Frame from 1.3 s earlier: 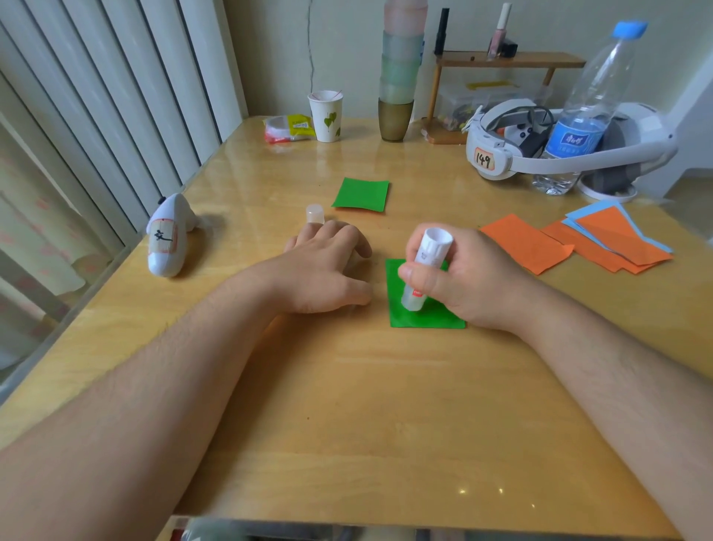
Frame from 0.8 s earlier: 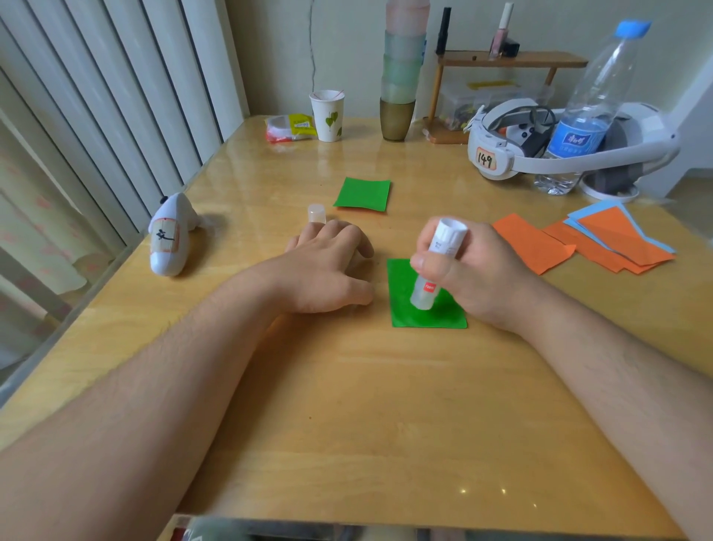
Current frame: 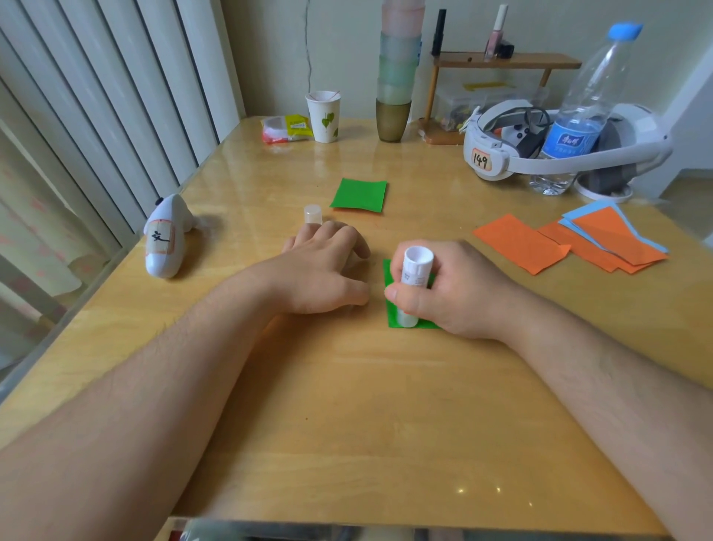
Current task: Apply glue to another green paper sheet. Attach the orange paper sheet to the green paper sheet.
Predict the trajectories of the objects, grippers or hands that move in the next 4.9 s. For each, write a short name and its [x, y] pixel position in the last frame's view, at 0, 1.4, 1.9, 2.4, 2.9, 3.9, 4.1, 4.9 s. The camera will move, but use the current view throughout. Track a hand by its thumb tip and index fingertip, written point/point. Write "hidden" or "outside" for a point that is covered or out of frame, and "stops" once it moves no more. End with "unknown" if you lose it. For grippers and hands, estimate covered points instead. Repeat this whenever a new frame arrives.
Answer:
white glue stick: [413, 287] [395, 233] [428, 194] [390, 191] [297, 176] [292, 205] stops
orange paper sheet: [522, 243] [522, 243] [522, 243] [522, 243] [522, 243] [505, 232] [500, 230] [506, 247]
left hand: [367, 290]/[369, 258] [367, 266]/[362, 249] [372, 243]/[361, 249] [387, 199]/[400, 204] [301, 182]/[299, 184] [390, 244]/[377, 180] [384, 245]/[378, 190] [395, 255]/[395, 207]
right hand: [386, 292]/[406, 289] [365, 238]/[404, 239] [411, 192]/[418, 192] [393, 209]/[393, 199] [405, 238]/[396, 214] [477, 241]/[505, 217] [476, 237]/[489, 219] [484, 233]/[506, 218]

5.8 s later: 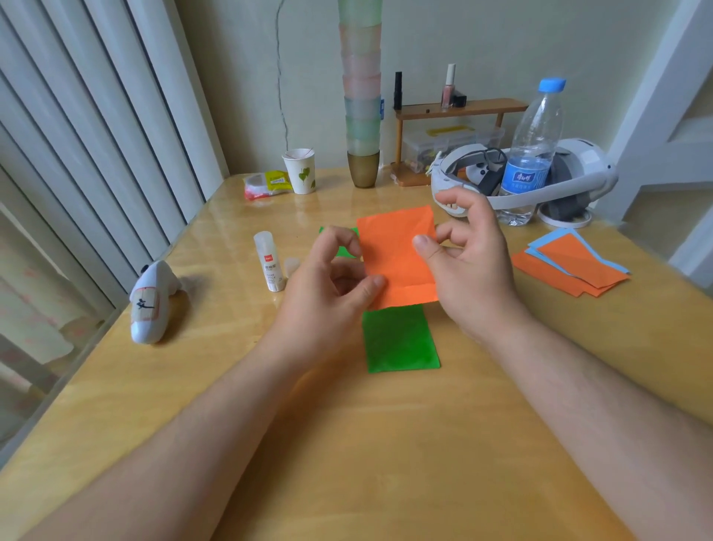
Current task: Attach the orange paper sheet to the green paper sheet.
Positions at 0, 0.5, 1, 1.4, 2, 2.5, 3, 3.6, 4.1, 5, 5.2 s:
orange paper sheet: [399, 257] [398, 270] [402, 298] [397, 314] [400, 327] stops
left hand: [379, 279]/[360, 264] [378, 290]/[375, 239] [383, 327]/[391, 282] [373, 341]/[387, 310] [381, 359]/[397, 306] [380, 361]/[403, 299] [381, 362]/[406, 293] [381, 363]/[405, 296] [382, 363]/[404, 296] [383, 364]/[400, 316] [385, 363]/[397, 321]
right hand: [418, 236]/[437, 204] [415, 272]/[406, 211] [421, 335]/[414, 309] [415, 330]/[408, 313] [418, 352]/[405, 312] [415, 356]/[401, 315] [415, 357]/[401, 317] [414, 358]/[398, 323] [414, 351]/[402, 320] [405, 338]/[418, 327] [399, 358]/[407, 336]

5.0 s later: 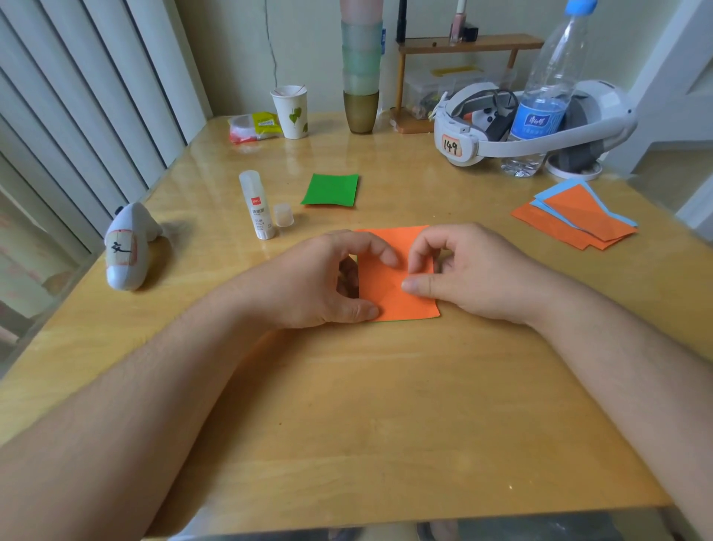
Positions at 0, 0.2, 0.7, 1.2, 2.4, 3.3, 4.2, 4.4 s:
left hand: [378, 313]/[398, 264] [380, 312]/[394, 269] [388, 314]/[383, 267] [389, 314]/[408, 226] [389, 301]/[381, 271] [377, 293]/[364, 276] [385, 285]/[379, 259] [388, 281]/[384, 251]
right hand: [403, 288]/[416, 276] [395, 308]/[405, 285] [405, 314]/[404, 288] [391, 287]/[406, 168] [389, 303]/[401, 277] [403, 289]/[415, 274] [398, 280]/[408, 264] [397, 278]/[407, 262]

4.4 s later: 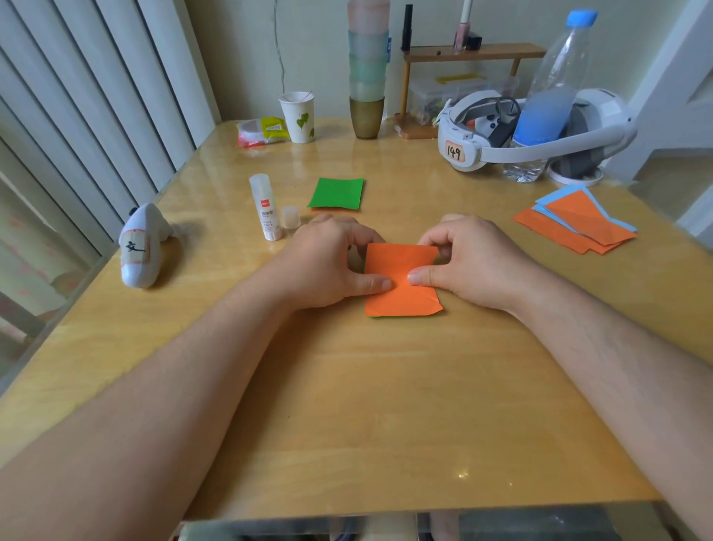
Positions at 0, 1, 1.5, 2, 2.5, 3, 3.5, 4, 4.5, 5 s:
green paper sheet: hidden hidden hidden hidden hidden hidden [408, 259] [415, 233] [407, 214] [406, 202]
orange paper sheet: [402, 280] [401, 283] [401, 284] [401, 286] [399, 283] [402, 285] [408, 250] [438, 268] [421, 251] [406, 236]
left hand: [392, 282]/[389, 253] [388, 259]/[389, 248] [387, 248]/[378, 245] [369, 248]/[388, 251] [362, 251]/[372, 248] [393, 327]/[393, 298] [392, 255]/[387, 256] [392, 240]/[382, 237] [384, 229]/[367, 233] [396, 247]/[390, 236]
right hand: [402, 279]/[411, 264] [404, 260]/[411, 256] [398, 253]/[404, 250] [417, 253]/[385, 254] [449, 253]/[411, 248] [436, 329]/[426, 301] [420, 257]/[431, 250] [442, 216]/[459, 215] [408, 240]/[403, 231] [418, 226]/[416, 235]

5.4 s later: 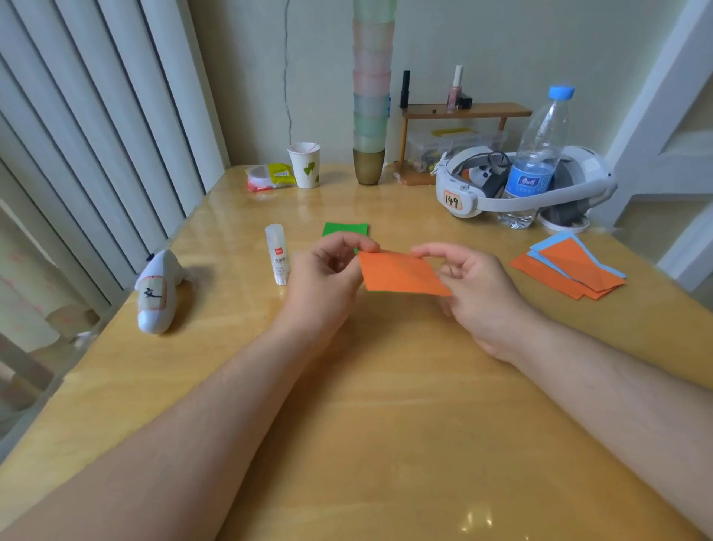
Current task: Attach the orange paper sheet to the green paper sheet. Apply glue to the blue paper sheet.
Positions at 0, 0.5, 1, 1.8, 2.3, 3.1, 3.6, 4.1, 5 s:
orange paper sheet: [403, 274] [389, 220] [360, 218] [339, 240] stops
creased orange paper sheet: [580, 264] [580, 264] [580, 264] [580, 264] [575, 256] [532, 274] [485, 277] [440, 308] [431, 318]
light blue paper sheet: hidden hidden hidden hidden hidden [505, 274] [448, 281] [377, 317] [378, 322]
left hand: [373, 257]/[376, 252] [363, 256]/[364, 228] [333, 272]/[356, 240] [397, 315]/[413, 313] [483, 316]/[503, 315] [463, 292]/[484, 290] [439, 257]/[425, 220] [373, 298]/[381, 273] [379, 300]/[385, 287]
right hand: [419, 271]/[411, 250] [387, 255]/[394, 252] [377, 239]/[379, 242] [482, 266]/[484, 260] [557, 262]/[564, 247] [530, 265]/[543, 247] [477, 263]/[480, 266] [431, 289]/[423, 250] [420, 286]/[414, 278]

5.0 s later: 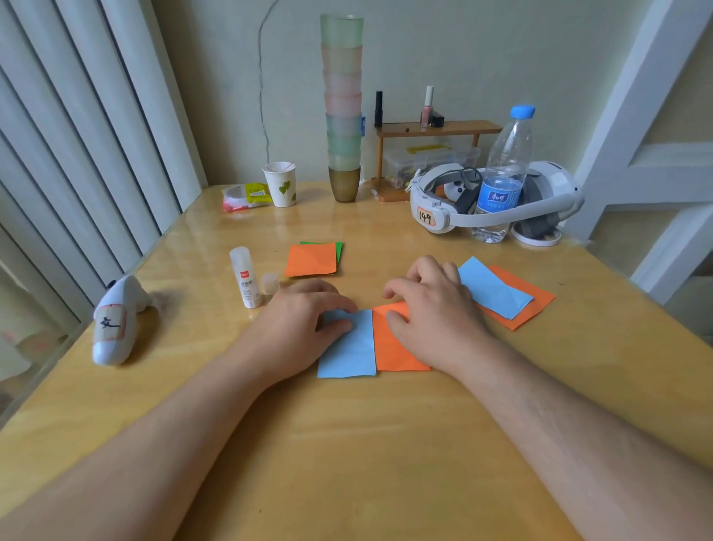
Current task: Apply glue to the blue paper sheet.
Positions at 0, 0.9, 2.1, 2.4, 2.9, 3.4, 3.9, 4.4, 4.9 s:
white glue stick: [246, 278] [245, 277] [432, 262] [403, 271] [423, 271] [355, 281] [336, 315] [348, 317] [373, 310]
creased orange paper sheet: [400, 338] [397, 336] [397, 336] [400, 340] [384, 365] stops
light blue paper sheet: [348, 344] [347, 343] [354, 342] [348, 344] [346, 376] stops
left hand: [348, 321]/[355, 308] [272, 294]/[241, 266] [358, 329]/[344, 307] [344, 323]/[340, 312] [347, 367]/[324, 342] [324, 375]/[301, 339] [325, 377]/[299, 329] [325, 376]/[299, 326] [325, 374]/[301, 346]
right hand: [390, 305]/[384, 296] [378, 298]/[374, 304] [403, 262]/[403, 246] [381, 270]/[376, 258] [411, 244]/[397, 271] [339, 259]/[348, 286] [315, 318]/[331, 319] [329, 322]/[342, 323] [356, 312]/[367, 316]

